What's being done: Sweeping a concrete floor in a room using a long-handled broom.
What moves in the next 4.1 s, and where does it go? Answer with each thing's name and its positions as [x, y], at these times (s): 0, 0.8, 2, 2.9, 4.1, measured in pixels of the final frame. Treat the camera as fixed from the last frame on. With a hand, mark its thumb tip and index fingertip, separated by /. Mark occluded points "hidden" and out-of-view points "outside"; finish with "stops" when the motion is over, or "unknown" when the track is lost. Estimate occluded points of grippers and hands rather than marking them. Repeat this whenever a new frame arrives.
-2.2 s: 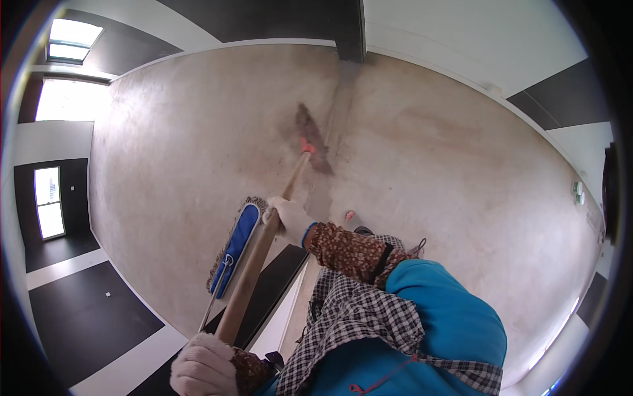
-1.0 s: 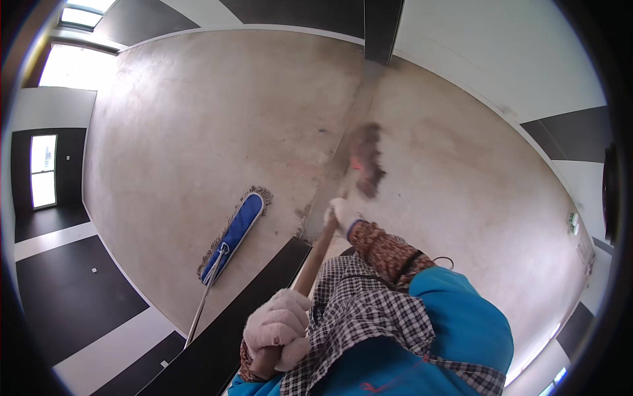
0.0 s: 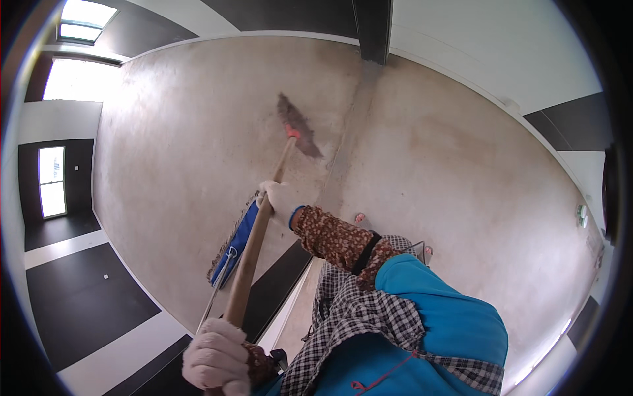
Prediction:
long-handled wooden broom with red collar: [270, 196] [512, 235] [522, 176] [561, 219] [582, 203]
left hand: [252, 384]/[244, 377] [530, 272]/[534, 272] [565, 243]/[569, 241] [570, 240]/[571, 236] [594, 211]/[592, 217]
right hand: [268, 188]/[269, 192] [489, 222]/[487, 224] [485, 167]/[481, 170] [542, 213]/[540, 214] [563, 199]/[562, 201]

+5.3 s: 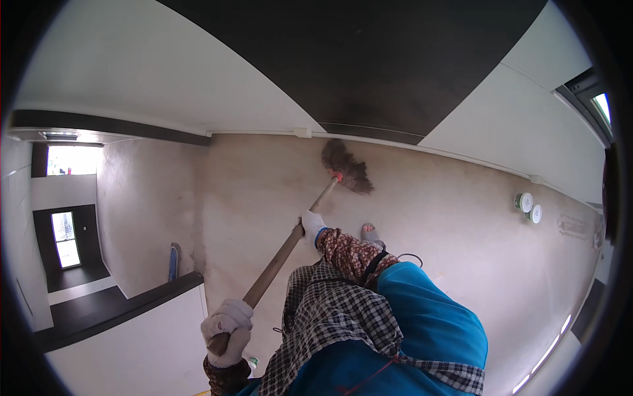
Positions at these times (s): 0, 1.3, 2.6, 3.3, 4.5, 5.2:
long-handled wooden broom with red collar: [302, 227] [283, 236] [372, 311] [478, 312] [564, 297] [566, 301]
left hand: [244, 325]/[234, 334] [193, 269]/[187, 277] [282, 313]/[275, 308] [519, 321]/[520, 310] unknown
right hand: [301, 212]/[299, 216] [302, 222]/[300, 225] [390, 286]/[387, 286] [456, 303]/[454, 304] [541, 294]/[540, 296] [542, 297]/[541, 300]

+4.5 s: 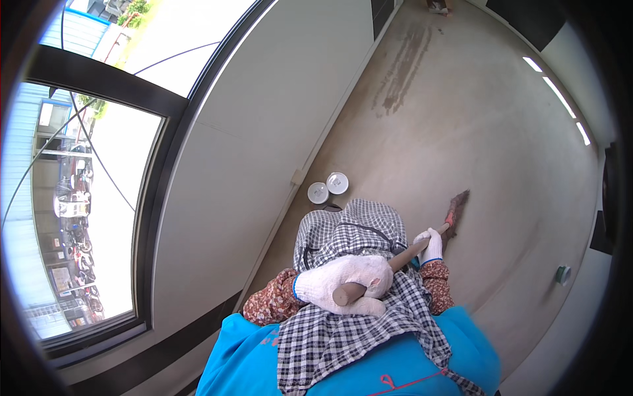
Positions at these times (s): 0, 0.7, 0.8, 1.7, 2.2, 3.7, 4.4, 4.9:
long-handled wooden broom with red collar: [417, 247] [430, 239] [430, 240] [418, 252] [388, 284] [388, 266] [325, 289] [275, 314]
left hand: [381, 312]/[368, 298] [405, 300]/[393, 280] [409, 300]/[395, 280] [397, 321]/[385, 303] [341, 353]/[331, 337] [336, 353]/[328, 331] [258, 379]/[245, 361] outside
right hand: [429, 227]/[429, 234] [436, 225]/[437, 232] [436, 223]/[436, 231] [426, 228]/[426, 237] [405, 256]/[404, 264] [410, 235]/[414, 243] [358, 260]/[362, 262] [302, 276]/[307, 276]

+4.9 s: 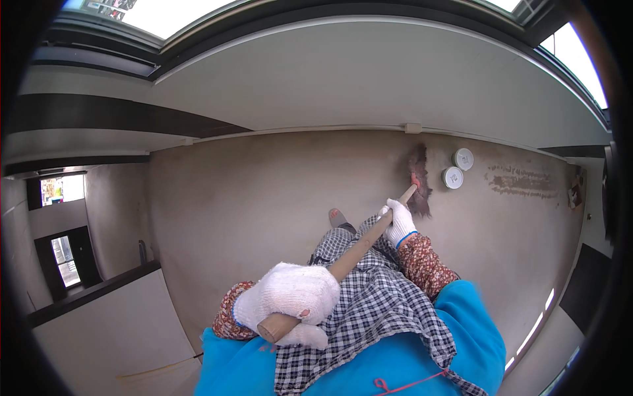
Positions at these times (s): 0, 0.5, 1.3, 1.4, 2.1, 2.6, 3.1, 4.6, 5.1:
long-handled wooden broom with red collar: [386, 220] [302, 209] [222, 215] [205, 223] [161, 216] [162, 209] [119, 216] [100, 216] [108, 211]
left hand: [319, 354]/[326, 310] [229, 286]/[238, 296] [175, 298]/[175, 298] [168, 297]/[171, 302] [127, 272]/[123, 273] [115, 240]/[112, 241] [92, 251]/[91, 254] [79, 242]/[80, 244] [83, 237]/[85, 240]
right hand: [391, 200]/[392, 203] [315, 193]/[314, 197] [249, 203]/[251, 207] [233, 207]/[235, 211] [196, 202]/[197, 204] [207, 192]/[206, 196] [147, 203]/[148, 204] [119, 211]/[119, 211] [128, 204]/[130, 206]

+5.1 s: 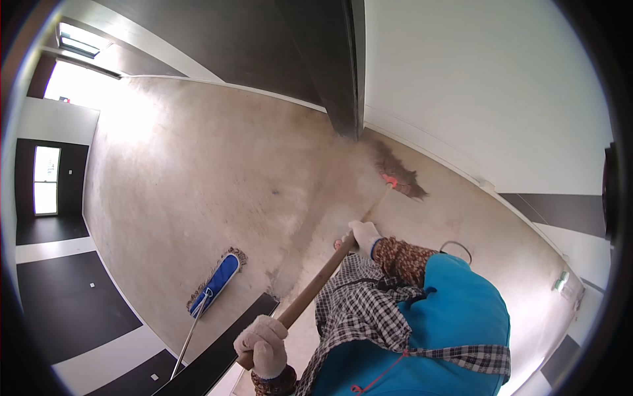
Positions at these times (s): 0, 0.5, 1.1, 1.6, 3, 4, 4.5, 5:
long-handled wooden broom with red collar: [350, 241] [362, 228] [359, 241] [338, 241] [362, 261] [300, 275] [264, 261] [307, 225]
left hand: [269, 334]/[279, 342] [304, 320]/[312, 330] [348, 346]/[341, 352] [361, 347]/[343, 355] [291, 349]/[280, 351] [234, 353]/[225, 356] [192, 363]/[190, 363] [221, 299]/[232, 311]
right hand: [351, 222]/[350, 227] [361, 213]/[361, 218] [362, 222]/[362, 226] [338, 223]/[343, 226] [373, 245]/[374, 247] [317, 250]/[318, 254] [281, 239]/[283, 241] [319, 213]/[319, 217]

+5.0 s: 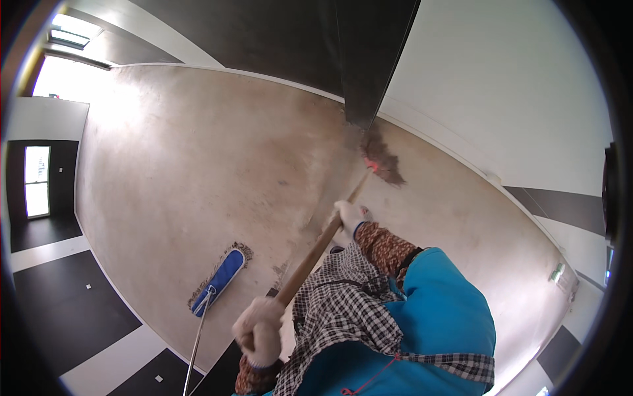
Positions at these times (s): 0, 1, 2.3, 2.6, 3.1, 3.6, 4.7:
long-handled wooden broom with red collar: [337, 220] [369, 220] [376, 215] [379, 235] [455, 244] [394, 199] [365, 217]
left hand: [265, 315]/[276, 326] [328, 345]/[326, 348] [354, 344]/[347, 345] [351, 371]/[340, 373] [408, 339]/[397, 333] [334, 283]/[330, 297] [312, 346]/[300, 357]
right hand: [337, 205]/[338, 208] [369, 209]/[369, 213] [371, 205]/[371, 209] [370, 230]/[370, 233] [453, 229]/[451, 235] [382, 187]/[379, 191] [365, 202]/[366, 206]

